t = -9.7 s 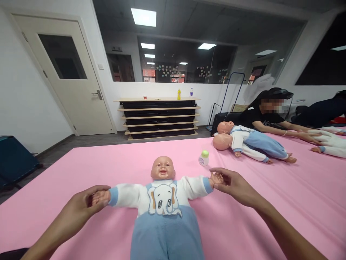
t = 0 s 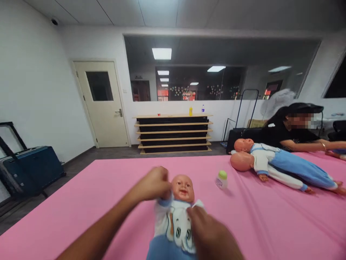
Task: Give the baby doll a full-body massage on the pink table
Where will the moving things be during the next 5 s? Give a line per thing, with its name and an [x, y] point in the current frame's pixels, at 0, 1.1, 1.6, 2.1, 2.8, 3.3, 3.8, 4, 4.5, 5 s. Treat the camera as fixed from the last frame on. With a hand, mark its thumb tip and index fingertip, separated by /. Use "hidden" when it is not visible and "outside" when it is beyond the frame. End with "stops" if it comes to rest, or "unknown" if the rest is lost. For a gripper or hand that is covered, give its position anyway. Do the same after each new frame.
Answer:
baby doll in blue and white elephant romper: [177, 238] [171, 242] [179, 258] [178, 253] [181, 250] [181, 253] [178, 251] stops
left hand: [167, 192]/[166, 191] [181, 196]/[180, 197] unknown

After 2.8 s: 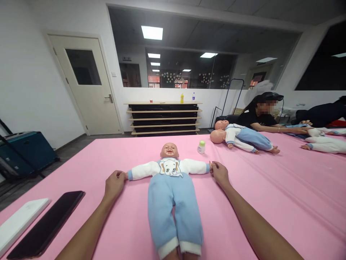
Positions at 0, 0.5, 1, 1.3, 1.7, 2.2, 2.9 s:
left hand: [124, 173]/[124, 173] [126, 174]/[125, 175] [126, 175]/[124, 172] [126, 175]/[123, 173] [126, 175]/[123, 172] [127, 174]/[123, 171] outside/[187, 247]

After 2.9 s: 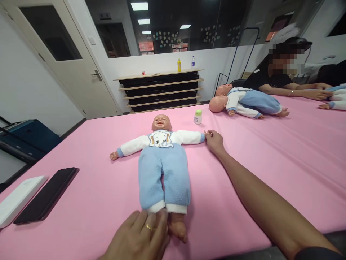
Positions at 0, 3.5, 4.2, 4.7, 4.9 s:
left hand: [164, 227]/[168, 211] [109, 210]/[113, 204] [163, 159]/[165, 163] [109, 212]/[112, 203] [112, 213]/[115, 207]

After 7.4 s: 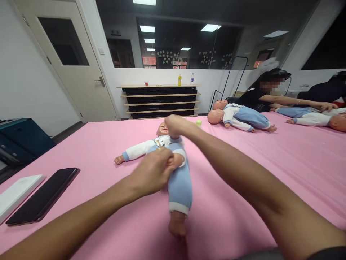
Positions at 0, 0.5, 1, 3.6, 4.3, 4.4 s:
baby doll in blue and white elephant romper: [169, 157] [163, 158] [168, 157] [162, 156] [167, 156] [168, 156]
left hand: [172, 165]/[171, 167] [109, 213]/[111, 210] [161, 160]/[162, 160] [173, 138]/[173, 138] unknown
right hand: [174, 137]/[171, 132] [207, 132]/[209, 136] [183, 132]/[182, 126] [178, 155]/[172, 152] [220, 195]/[219, 190] [220, 181]/[219, 172]

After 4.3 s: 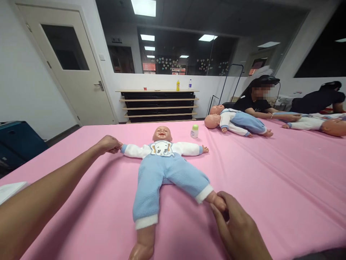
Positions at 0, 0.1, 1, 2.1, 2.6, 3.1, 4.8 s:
right hand: [216, 206]/[215, 201] [216, 191]/[215, 180] [213, 212]/[216, 212] [217, 211]/[218, 209] [181, 162]/[177, 156] [216, 202]/[218, 197] [188, 163]/[182, 156]

